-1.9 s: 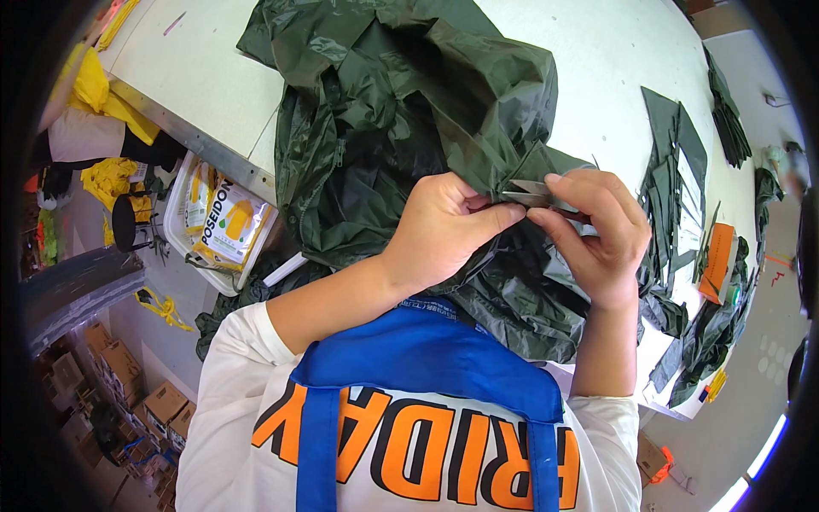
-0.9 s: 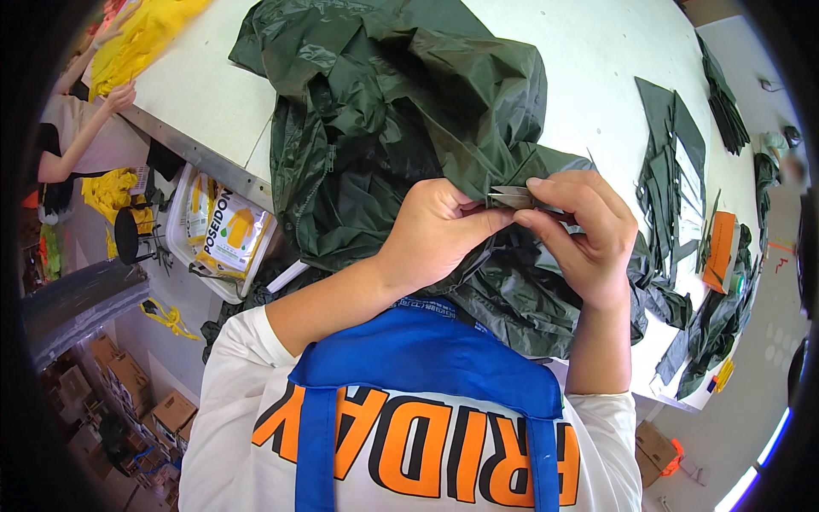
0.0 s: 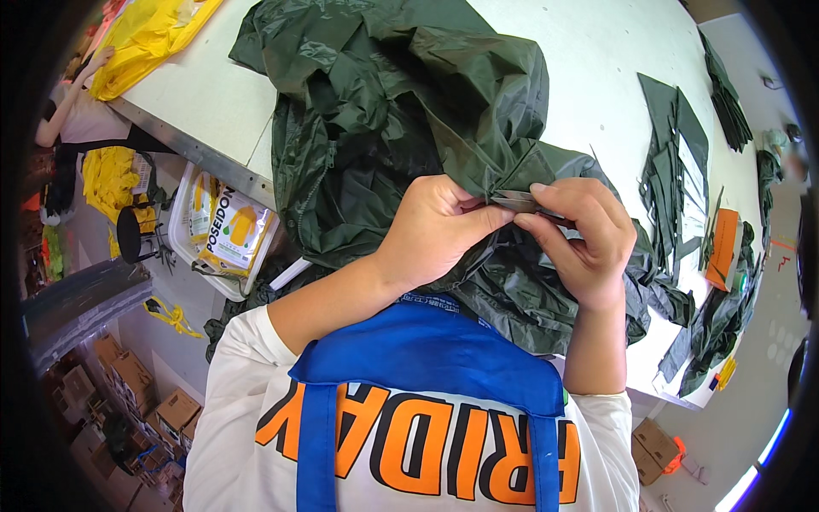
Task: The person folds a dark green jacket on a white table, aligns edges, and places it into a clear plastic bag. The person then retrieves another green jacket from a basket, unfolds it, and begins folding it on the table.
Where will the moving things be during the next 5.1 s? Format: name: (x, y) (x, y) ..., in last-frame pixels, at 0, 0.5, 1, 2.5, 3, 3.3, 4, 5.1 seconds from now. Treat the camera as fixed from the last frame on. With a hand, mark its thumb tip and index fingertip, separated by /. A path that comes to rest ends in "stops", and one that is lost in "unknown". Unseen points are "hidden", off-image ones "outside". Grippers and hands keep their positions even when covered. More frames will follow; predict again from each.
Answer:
dark green jacket: (425, 148) (426, 147) (434, 150) (390, 136) (398, 133) (398, 130) (426, 119) (493, 189)
metal thread snips: (527, 204) (568, 184) (519, 277) (417, 167) (407, 166) (464, 141) (469, 137) (611, 275)
right hand: (525, 216)/(542, 197) (539, 206)/(560, 158) (492, 250)/(494, 233) (386, 189)/(384, 184) (376, 186)/(378, 188) (414, 157)/(415, 156) (429, 136)/(453, 150) (581, 265)/(595, 267)

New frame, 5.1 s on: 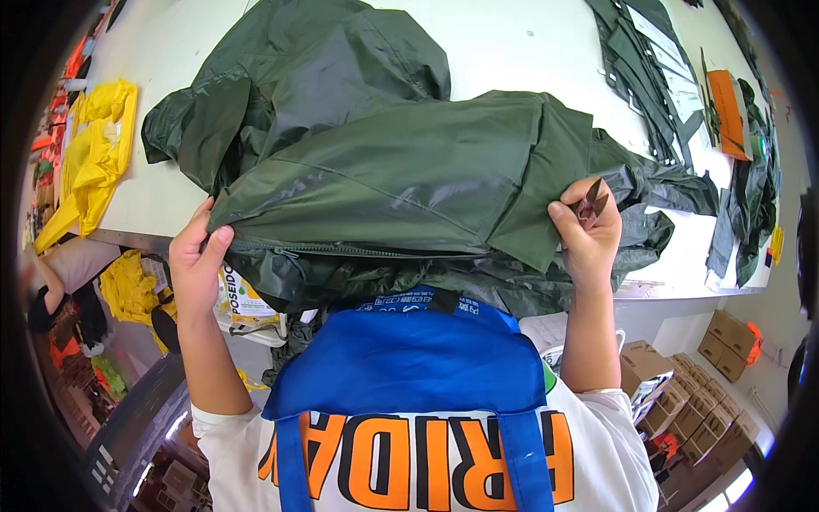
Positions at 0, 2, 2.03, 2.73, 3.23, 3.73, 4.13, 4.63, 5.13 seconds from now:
dark green jacket: (390, 173) (374, 164) (373, 166) (367, 177) (370, 175) (367, 174) (365, 176) (376, 168) (378, 164)
metal thread snips: (591, 205) (486, 148) (489, 157) (483, 185) (481, 192) (509, 180) (584, 153) (519, 224) (557, 198)
left hand: (227, 224)/(233, 209) (441, 193)/(443, 157) (443, 197)/(444, 157) (437, 205)/(448, 166) (436, 203)/(447, 172) (437, 206)/(446, 173) (443, 211)/(448, 170) (441, 214)/(445, 163) (442, 210)/(447, 158)
right hand: (550, 205)/(567, 202) (500, 156)/(496, 126) (503, 166)/(498, 135) (501, 196)/(488, 166) (500, 204)/(490, 175) (497, 213)/(501, 169) (540, 186)/(563, 137) (505, 237)/(526, 202) (513, 209)/(522, 205)

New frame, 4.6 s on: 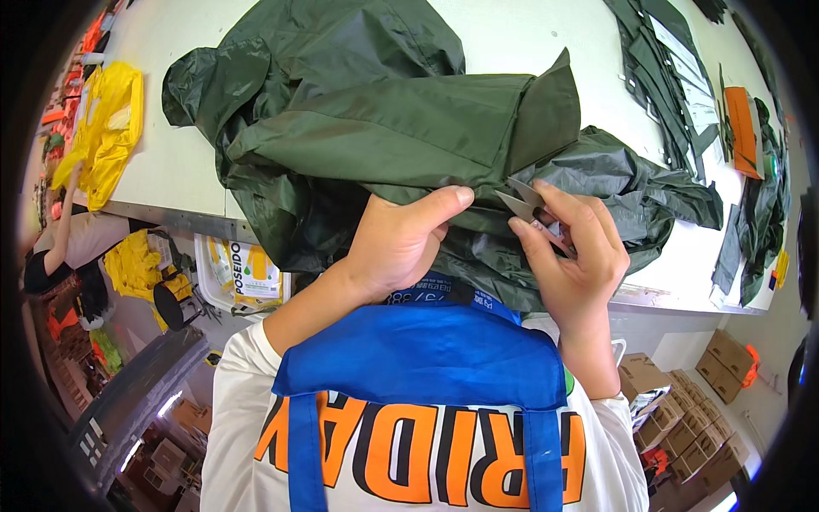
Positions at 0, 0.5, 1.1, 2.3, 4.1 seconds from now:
dark green jacket: (397, 147) (400, 143) (404, 140) (397, 156) (486, 123)
metal thread snips: (535, 211) (573, 187) (643, 225) (631, 194) (599, 215)
left hand: (459, 196)/(465, 148) (459, 192)/(467, 142) (434, 232)/(449, 207) (277, 167)/(268, 152) unknown
right hand: (520, 224)/(543, 189) (529, 195)/(538, 192) (637, 227)/(631, 215) (604, 184)/(628, 162) (572, 226)/(576, 219)

